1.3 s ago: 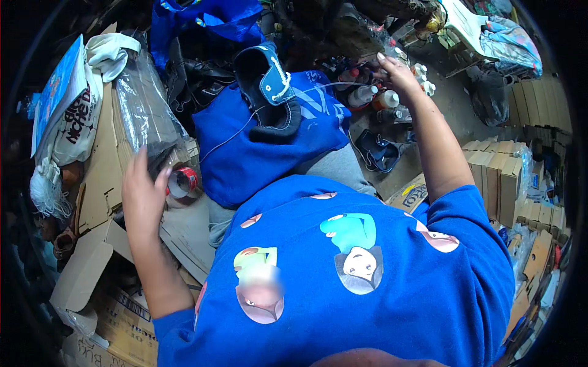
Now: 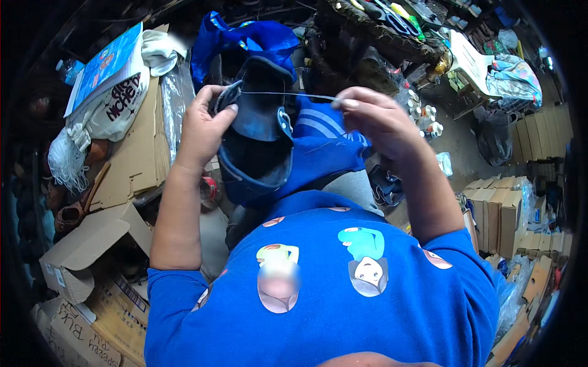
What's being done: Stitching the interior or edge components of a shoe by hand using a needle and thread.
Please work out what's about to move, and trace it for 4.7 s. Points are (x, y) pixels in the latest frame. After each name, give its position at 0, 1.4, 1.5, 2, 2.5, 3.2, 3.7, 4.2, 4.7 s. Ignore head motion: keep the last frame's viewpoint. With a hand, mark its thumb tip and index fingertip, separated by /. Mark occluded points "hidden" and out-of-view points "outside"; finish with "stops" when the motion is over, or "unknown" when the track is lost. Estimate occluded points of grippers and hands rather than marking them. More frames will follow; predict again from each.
blue leather shoe upper: (255, 128) (258, 165) (258, 166) (258, 164) (261, 165) (268, 152) (269, 153) (262, 162) (265, 159)
needle with white thread: (323, 97) (256, 128) (256, 128) (256, 129) (254, 130) (279, 115) (280, 114) (280, 128) (281, 127)
left hand: (235, 106)/(233, 93) (243, 131)/(244, 131) (242, 134)/(246, 128) (242, 139)/(247, 132) (253, 137)/(249, 122) (260, 123)/(264, 118) (265, 127)/(266, 123) (267, 134)/(264, 120) (266, 125)/(270, 122)
right hand: (347, 104)/(333, 106) (270, 134)/(263, 133) (269, 134)/(263, 132) (272, 133)/(270, 134) (274, 133)/(257, 130) (292, 121)/(283, 120) (299, 112)/(283, 115) (291, 129)/(272, 126) (295, 130)/(284, 131)

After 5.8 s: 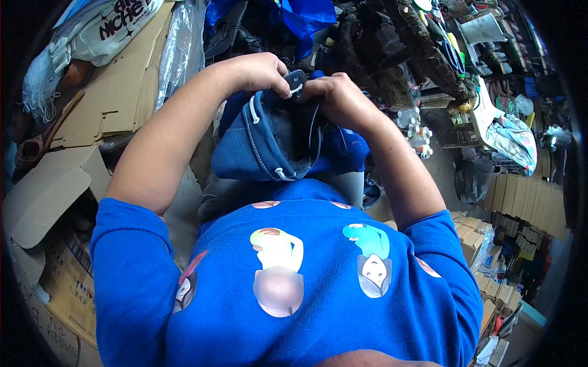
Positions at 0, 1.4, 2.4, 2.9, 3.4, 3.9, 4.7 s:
blue leather shoe upper: (269, 131) (303, 111) (302, 114) (302, 112) (297, 106) (292, 107) (322, 121)
needle with white thread: (301, 94) (317, 124) (317, 127) (317, 129) (312, 118) (307, 107) (370, 111)
left hand: (284, 98)/(282, 94) (290, 119)/(298, 94) (291, 120)/(297, 99) (289, 119)/(295, 94) (286, 114)/(288, 92) (280, 111)/(285, 89) (332, 105)/(344, 115)
right hand: (315, 102)/(302, 99) (306, 99)/(307, 90) (310, 105)/(309, 94) (312, 106)/(312, 97) (300, 100)/(301, 91) (308, 106)/(311, 97) (384, 120)/(376, 114)

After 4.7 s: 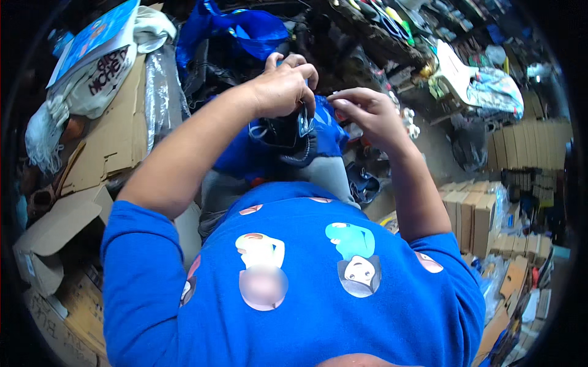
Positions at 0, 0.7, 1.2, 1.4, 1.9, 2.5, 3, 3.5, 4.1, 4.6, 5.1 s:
blue leather shoe upper: (288, 124) (295, 117) (294, 112) (296, 116) (296, 119) (297, 124) (287, 116) (296, 123) (294, 113) (295, 111) (288, 105)
needle with white thread: (323, 100) (319, 123) (307, 123) (317, 128) (321, 131) (311, 134) (307, 124) (315, 130) (332, 118) (373, 165) (300, 108)
left hand: (294, 108)/(307, 113) (298, 118)/(299, 95) (303, 114)/(300, 106) (302, 118)/(298, 113) (301, 124)/(307, 120) (301, 126)/(302, 124) (294, 100)/(306, 100) (302, 122)/(309, 118) (301, 127)/(300, 121) (302, 124)/(294, 116) (284, 98)/(287, 100)
right hand: (337, 104)/(331, 102) (329, 134)/(326, 131) (320, 132)/(320, 132) (330, 138)/(327, 135) (339, 134)/(333, 134) (344, 147)/(339, 145) (324, 133)/(322, 132) (341, 141)/(337, 139) (362, 92)/(346, 102) (382, 166)/(381, 168) (306, 114)/(304, 103)

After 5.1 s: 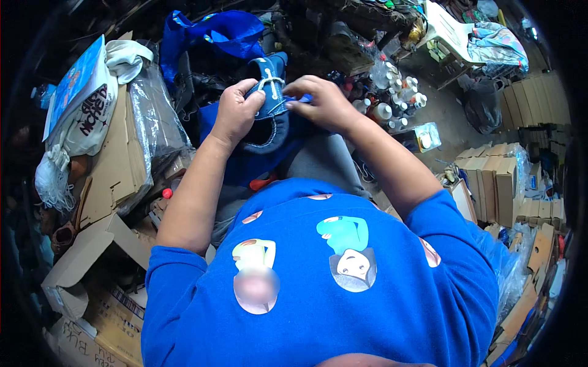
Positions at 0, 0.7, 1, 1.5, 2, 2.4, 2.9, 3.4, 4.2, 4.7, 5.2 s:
blue leather shoe upper: (268, 101) (265, 97) (271, 100) (272, 104) (276, 104) (276, 105) (276, 106) (274, 108) (290, 107) (283, 111) (285, 112)
needle with white thread: (282, 101) (308, 72) (316, 104) (368, 149) (306, 98) (393, 68) (298, 111) (298, 113) (314, 106) (303, 116) (307, 111)
left hand: (261, 95)/(267, 96) (275, 81)/(270, 90) (276, 84)/(270, 92) (277, 103)/(279, 98) (283, 112)/(279, 95) (278, 117)/(270, 111) (276, 119)/(267, 116) (277, 118)/(275, 108) (297, 103)/(308, 95) (289, 111)/(296, 101) (292, 110)/(301, 98)
right hand: (289, 105)/(285, 95) (329, 38)/(301, 54) (328, 103)/(326, 109) (378, 153)/(390, 164) (313, 100)/(309, 89) (424, 46)/(419, 45) (315, 113)/(306, 107) (313, 114)/(306, 109) (323, 107)/(316, 104) (313, 116)/(308, 112) (319, 114)/(314, 109)

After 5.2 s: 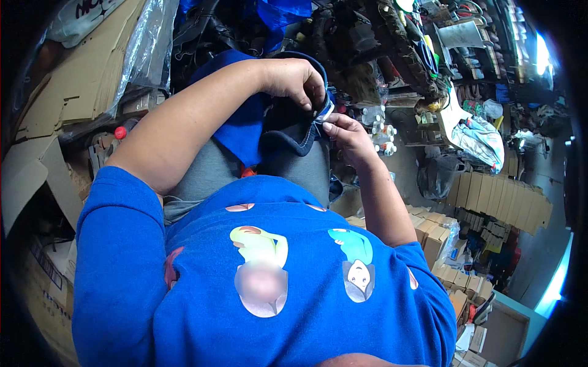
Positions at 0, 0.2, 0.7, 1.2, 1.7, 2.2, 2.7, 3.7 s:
blue leather shoe upper: (294, 108) (296, 107) (294, 105) (296, 102) (290, 97) stops
needle with white thread: (316, 119) (318, 119) (318, 120) (306, 114) (251, 97) (195, 61) (284, 97) (277, 116)
left hand: (306, 111)/(318, 105) (307, 110)/(321, 104) (304, 104)/(313, 99) (296, 89)/(303, 76) (234, 94)/(239, 89) (142, 12)/(143, 21) (271, 95)/(278, 92) (309, 87)/(302, 77)
right hand: (324, 127)/(320, 119) (325, 124)/(320, 117) (326, 124)/(328, 123) (308, 119)/(315, 104) (290, 122)/(296, 84) (291, 125)/(292, 83) (305, 113)/(315, 86) (304, 111)/(305, 107)

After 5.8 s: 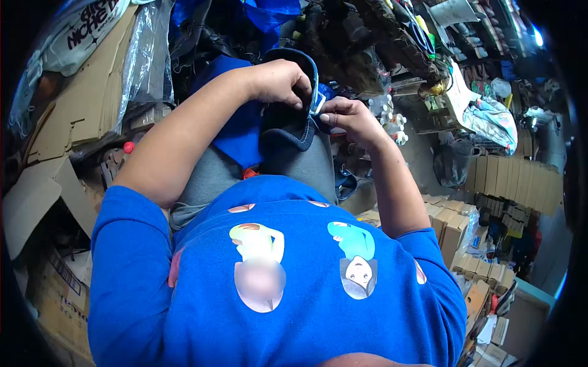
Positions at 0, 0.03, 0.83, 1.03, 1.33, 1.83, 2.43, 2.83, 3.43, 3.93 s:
blue leather shoe upper: (292, 103) (291, 103) (293, 103) (293, 103) (290, 106) (288, 104) (286, 98) (274, 96) (288, 96) (286, 97)
needle with white thread: (312, 114) (312, 114) (316, 113) (316, 112) (314, 119) (303, 115) (261, 105) (224, 70) (310, 127) (389, 104)
left hand: (294, 109)/(306, 100) (296, 108)/(307, 100) (304, 106)/(316, 98) (304, 108)/(316, 99) (300, 111)/(306, 107) (294, 101)/(299, 92) (238, 99)/(247, 98) (211, 38)/(219, 43) (281, 101)/(266, 84) (287, 104)/(282, 94)
right hand: (320, 118)/(316, 112) (322, 118)/(317, 113) (327, 119)/(322, 112) (321, 118)/(320, 113) (325, 120)/(328, 117) (306, 119)/(312, 113) (295, 122)/(295, 85) (282, 124)/(274, 86) (316, 141)/(325, 135) (425, 104)/(422, 97)

